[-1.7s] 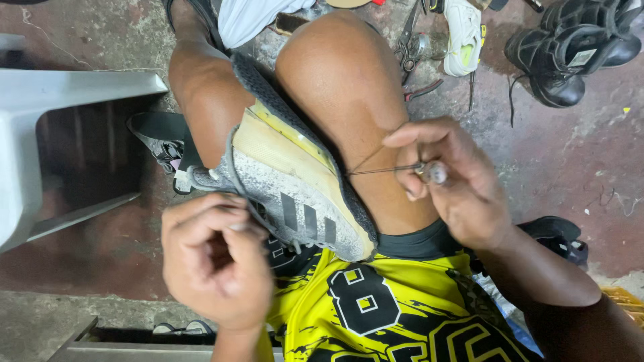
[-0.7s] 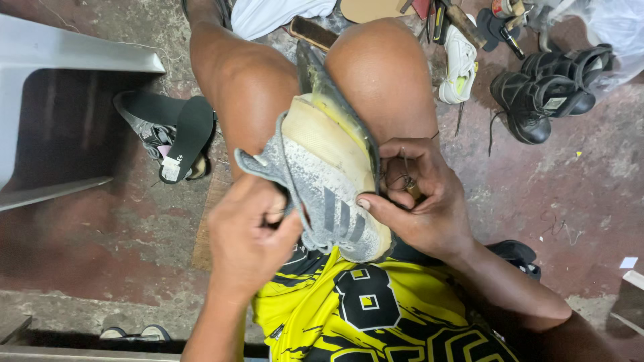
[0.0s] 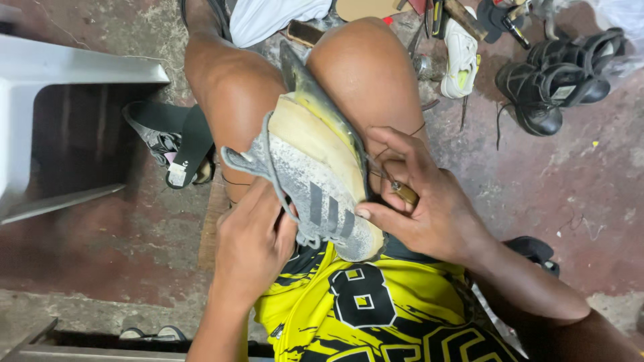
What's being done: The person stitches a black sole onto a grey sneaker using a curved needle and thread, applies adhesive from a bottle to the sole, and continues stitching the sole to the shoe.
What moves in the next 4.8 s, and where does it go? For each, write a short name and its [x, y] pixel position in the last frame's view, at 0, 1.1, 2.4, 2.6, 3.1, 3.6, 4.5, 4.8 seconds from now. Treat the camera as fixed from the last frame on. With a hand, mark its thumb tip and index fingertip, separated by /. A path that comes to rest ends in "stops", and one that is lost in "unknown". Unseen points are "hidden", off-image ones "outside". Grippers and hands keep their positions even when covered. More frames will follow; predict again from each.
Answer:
grey sneaker with black sole: [317, 171] [321, 170] [316, 162] [312, 165] [312, 157] [314, 156] [324, 164] [320, 164]
wooden-handled stitching awl: [399, 188] [460, 153] [465, 130] [450, 164] [421, 176] [419, 175] [392, 158] [391, 158]
black thread: [402, 141] [397, 156] [397, 128] [387, 151] [431, 131] [433, 129] [273, 156] [226, 165]
left hand: [296, 205]/[291, 193] [304, 196]/[301, 180] [324, 208]/[308, 177] [325, 178]/[324, 168] [318, 177]/[319, 169] [321, 176]/[322, 169] [303, 189]/[315, 180] [291, 195]/[301, 190]
right hand: [359, 212]/[373, 130] [454, 135]/[442, 155] [489, 98]/[443, 112] [428, 162]/[411, 145] [398, 173]/[377, 152] [395, 174]/[371, 152] [409, 163]/[380, 151] [413, 157]/[389, 149]

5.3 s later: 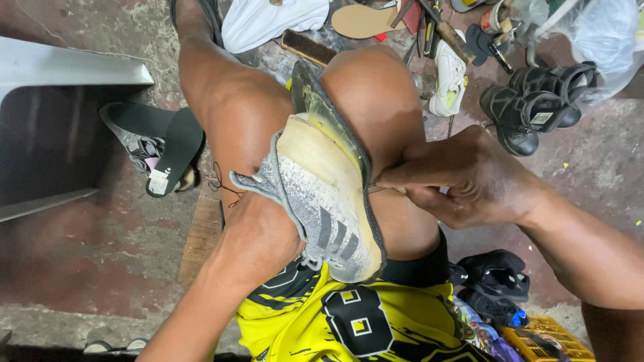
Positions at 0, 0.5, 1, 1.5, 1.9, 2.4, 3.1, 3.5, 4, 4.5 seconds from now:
grey sneaker with black sole: [324, 187] [322, 182] [318, 192] [329, 202] [332, 209] [325, 209] [324, 193] [326, 192] [326, 191] [318, 178]
wooden-handled stitching awl: [390, 188] [394, 190] [397, 192] [405, 194] [403, 202] [401, 204] hidden hidden [399, 177] hidden
black thread: [219, 183] [217, 181] hidden hidden hidden [234, 198] hidden hidden hidden [381, 178]
left hand: [307, 217]/[312, 195] [316, 217]/[324, 177] [258, 243]/[258, 244] [298, 221]/[287, 200] [266, 236]/[262, 232] [278, 216]/[278, 222] [297, 216]/[300, 213] [297, 220]/[297, 225] [289, 213]/[277, 225] [360, 237]/[341, 228]
right hand: [403, 187]/[386, 183] [385, 192]/[385, 191] [376, 192]/[379, 191] [386, 199]/[392, 196] [383, 206]/[388, 203] [381, 207]/[381, 198] [384, 208]/[388, 202] [375, 202]/[404, 184] [382, 195]/[432, 171] [412, 196]/[472, 188]

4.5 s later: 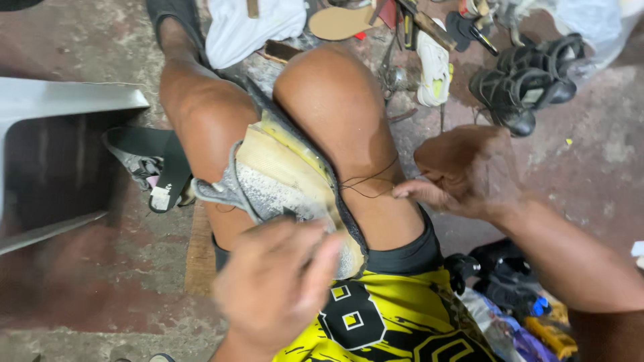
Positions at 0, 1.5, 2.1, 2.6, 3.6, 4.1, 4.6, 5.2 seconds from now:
grey sneaker with black sole: [294, 183] [295, 179] [303, 191] [309, 195] [309, 194] [302, 198] stops
wooden-handled stitching awl: hidden hidden [404, 200] [383, 201] [411, 215] [373, 200] [381, 206] [387, 212]
black thread: [367, 181] [392, 175] [370, 186] [379, 178] [395, 164] stops
left hand: [337, 234]/[317, 226] [383, 234]/[355, 161] [274, 219]/[270, 213] [267, 225]/[263, 215] [289, 228]/[284, 224] [261, 211]/[255, 223] [288, 226]/[285, 204] [303, 224]/[288, 190]
right hand: [397, 195]/[455, 183] [511, 147]/[496, 133] [380, 223]/[379, 175] [340, 222]/[356, 171] [390, 250]/[380, 162] [355, 229]/[366, 204] [359, 222]/[358, 186] [362, 222]/[361, 198]

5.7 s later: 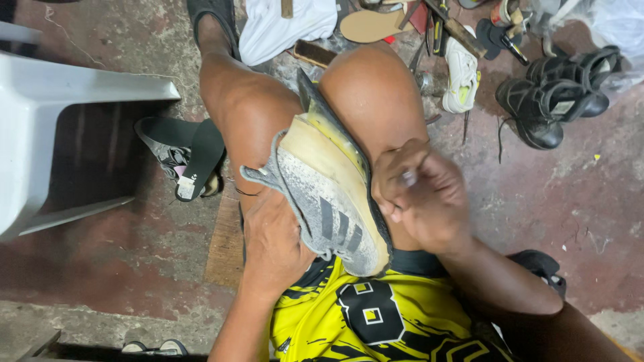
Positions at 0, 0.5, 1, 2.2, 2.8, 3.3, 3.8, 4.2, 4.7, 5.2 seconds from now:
grey sneaker with black sole: [326, 186] [331, 182] [336, 198] [358, 211] [345, 177] [352, 162] [324, 171] [326, 177] [343, 158] [341, 155]
wooden-handled stitching awl: hidden hidden hidden [447, 154] [436, 148] [415, 136] [382, 140] [369, 149] [386, 151] [407, 154]
left hand: [328, 215]/[317, 184] [312, 222]/[301, 227] [329, 193]/[322, 186] [394, 258]/[380, 247] [373, 217]/[371, 197] [362, 193]/[354, 171] [310, 165]/[320, 147] [307, 168]/[325, 146] [355, 198]/[354, 180] [351, 194]/[349, 181]
right hand: [398, 176]/[398, 191] [347, 189]/[365, 202] [391, 166]/[388, 182] [433, 198]/[392, 146] [412, 161]/[395, 156] [397, 135]/[378, 130] [375, 140]/[350, 120] [366, 155]/[340, 122] [427, 134]/[376, 100] [380, 186]/[370, 129]

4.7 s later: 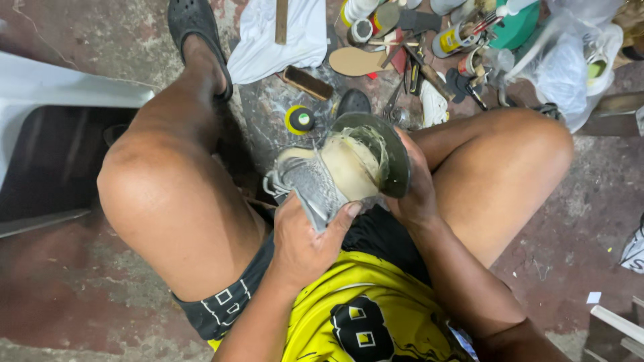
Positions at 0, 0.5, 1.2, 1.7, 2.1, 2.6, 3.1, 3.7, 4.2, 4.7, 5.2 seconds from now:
grey sneaker with black sole: [340, 173] [338, 171] [323, 204] [332, 226] [330, 226] [324, 222] [321, 222] [302, 227] [298, 234] [298, 229] [286, 228]
wooden-handled stitching awl: [377, 171] [395, 174] [412, 177] [391, 191] [385, 190] [378, 199] [374, 199] [366, 211] [351, 247] [360, 217] [349, 237]
left hand: [351, 208]/[350, 193] [346, 205]/[345, 194] [288, 176]/[310, 160] [305, 195]/[329, 178] [305, 193]/[326, 174] [339, 214]/[336, 179] [335, 212]/[329, 181] [319, 221]/[308, 185] [302, 235]/[298, 176] [327, 237]/[310, 213] [313, 237]/[293, 190]
right hand: [415, 158]/[369, 127] [371, 200]/[363, 151] [412, 184]/[391, 172] [365, 212]/[378, 203] [355, 209]/[374, 202] [349, 214]/[363, 207] [349, 214]/[362, 199] [378, 198]/[352, 205] [362, 252]/[345, 236] [337, 230]/[345, 219] [360, 244]/[343, 227]

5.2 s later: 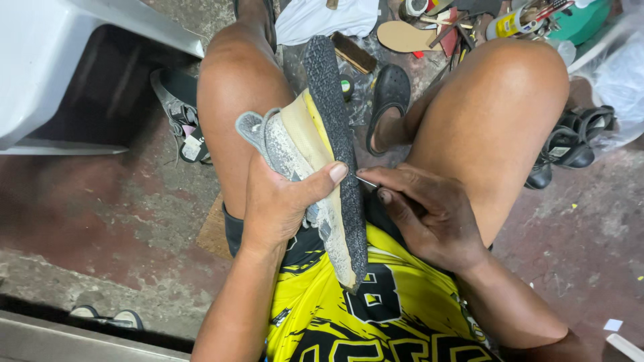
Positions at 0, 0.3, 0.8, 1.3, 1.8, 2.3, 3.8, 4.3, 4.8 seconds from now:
grey sneaker with black sole: [315, 161] [315, 161] [316, 161] [325, 166] [350, 166] [363, 162] [380, 155] [443, 157] [418, 157]
wooden-handled stitching awl: [374, 185] [377, 191] [388, 185] [399, 179] [410, 173] [427, 169] [440, 171] [499, 179] [489, 180]
left hand: [341, 172]/[327, 126] [341, 172]/[326, 123] [343, 173]/[330, 131] [355, 164]/[340, 145] [312, 190]/[337, 152] [336, 172]/[349, 159] [352, 180]/[350, 167] [246, 175]/[255, 169] [334, 189]/[338, 194]
right hand: [384, 194]/[369, 175] [384, 196]/[366, 178] [392, 205]/[370, 180] [401, 200]/[374, 170] [436, 182]/[403, 163] [442, 180]/[412, 157] [425, 170]/[429, 168] [478, 180]/[477, 171] [463, 180]/[463, 175]

